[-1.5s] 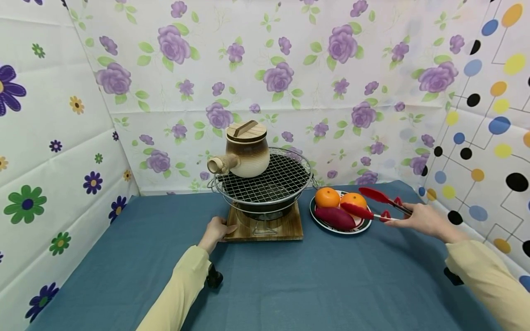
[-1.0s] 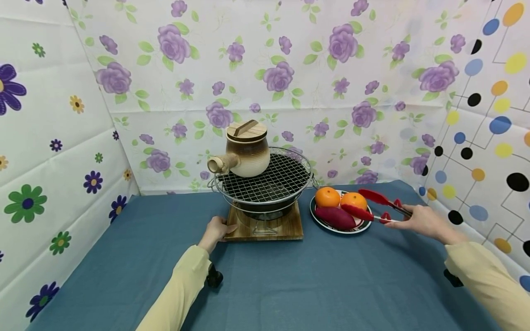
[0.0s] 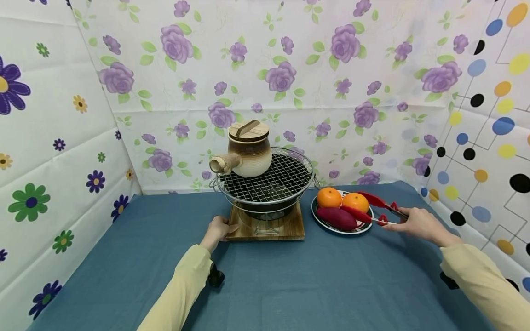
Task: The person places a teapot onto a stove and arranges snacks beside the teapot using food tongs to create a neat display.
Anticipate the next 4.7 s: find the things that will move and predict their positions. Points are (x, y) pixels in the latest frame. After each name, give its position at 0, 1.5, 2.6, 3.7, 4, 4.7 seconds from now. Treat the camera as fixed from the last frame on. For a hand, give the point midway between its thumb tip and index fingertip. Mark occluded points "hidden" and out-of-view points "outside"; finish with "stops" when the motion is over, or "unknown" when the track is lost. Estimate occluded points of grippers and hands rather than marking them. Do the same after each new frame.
red and steel food tongs: (382, 212) (386, 207) (378, 192) (371, 170) (365, 167) (348, 159)
orange: (355, 204) (359, 197) (350, 181) (341, 158) (334, 154) (317, 149)
right hand: (385, 215) (389, 210) (382, 195) (373, 175) (368, 171) (350, 163)

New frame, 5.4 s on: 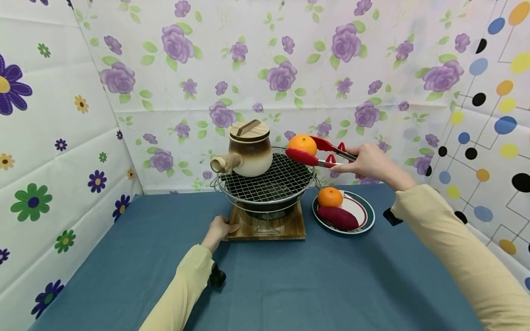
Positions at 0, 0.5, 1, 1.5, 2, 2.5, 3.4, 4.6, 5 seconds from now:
red and steel food tongs: (330, 156) (324, 155) (320, 154) (318, 156) (317, 156) (315, 157) (316, 160) (333, 164) (343, 164)
orange: (302, 149) (296, 149) (293, 149) (292, 150) stops
right hand: (332, 168) (326, 167) (325, 168) (320, 168) (319, 168) (318, 169) (321, 172) (336, 178) (343, 175)

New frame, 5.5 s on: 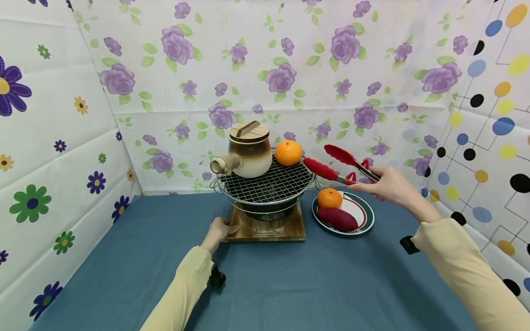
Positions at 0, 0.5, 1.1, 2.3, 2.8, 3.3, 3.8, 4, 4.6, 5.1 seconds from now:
red and steel food tongs: (352, 170) (364, 174) (370, 182) (367, 196) (364, 199) (362, 202) (358, 202) (357, 203) (353, 204) (352, 204)
right hand: (351, 181) (363, 187) (371, 196) (368, 202) (368, 210) (367, 210) (362, 209) (360, 210) (356, 211) (355, 209)

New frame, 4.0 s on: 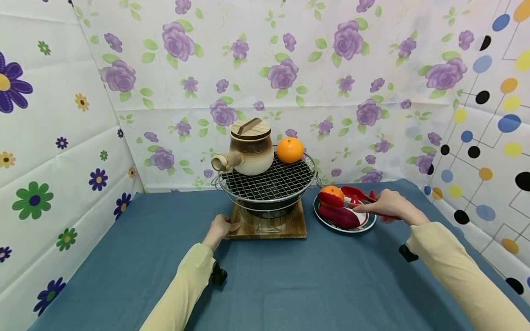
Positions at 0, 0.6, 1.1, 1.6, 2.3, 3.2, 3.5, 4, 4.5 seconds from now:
red and steel food tongs: (359, 201) (355, 202) (354, 202) (354, 202) (356, 202) (363, 191) (369, 187) (374, 183) (378, 177)
orange: (331, 197) (331, 197) (331, 197) (331, 195) (331, 195) (338, 185) (342, 180) (346, 175) (348, 168)
right hand: (362, 208) (358, 209) (357, 208) (357, 208) (356, 208) (365, 202) (372, 197) (375, 195) (376, 187)

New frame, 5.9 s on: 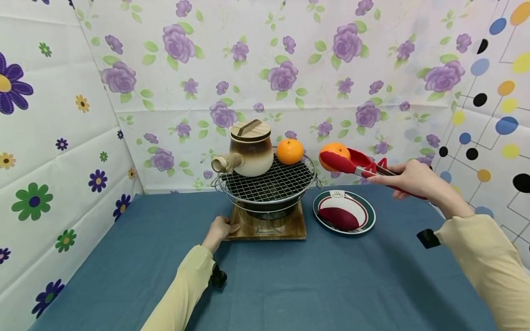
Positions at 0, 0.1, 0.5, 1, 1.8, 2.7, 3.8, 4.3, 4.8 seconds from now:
red and steel food tongs: (370, 169) (369, 169) (364, 169) (355, 170) (347, 172) (342, 172) (339, 175) (346, 173) (352, 171)
orange: (335, 157) (333, 157) (326, 158) (316, 158) (307, 164) (303, 165) stops
right hand: (371, 177) (369, 177) (364, 175) (354, 175) (348, 175) (341, 179) (346, 183) (349, 184) (355, 181)

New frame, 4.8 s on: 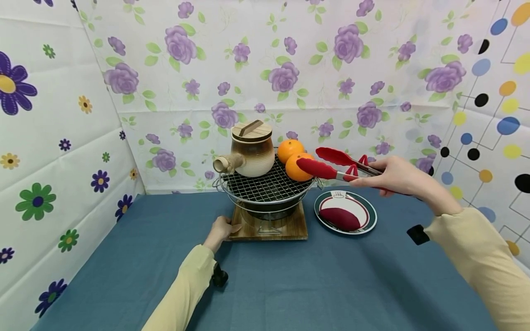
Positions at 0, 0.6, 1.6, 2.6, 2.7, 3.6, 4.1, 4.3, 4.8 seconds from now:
red and steel food tongs: (353, 171) (368, 167) (383, 174) (379, 194) (378, 196) (377, 208) (376, 213) (375, 216) (373, 220)
right hand: (357, 181) (366, 175) (382, 182) (380, 197) (380, 198) (379, 211) (377, 222) stops

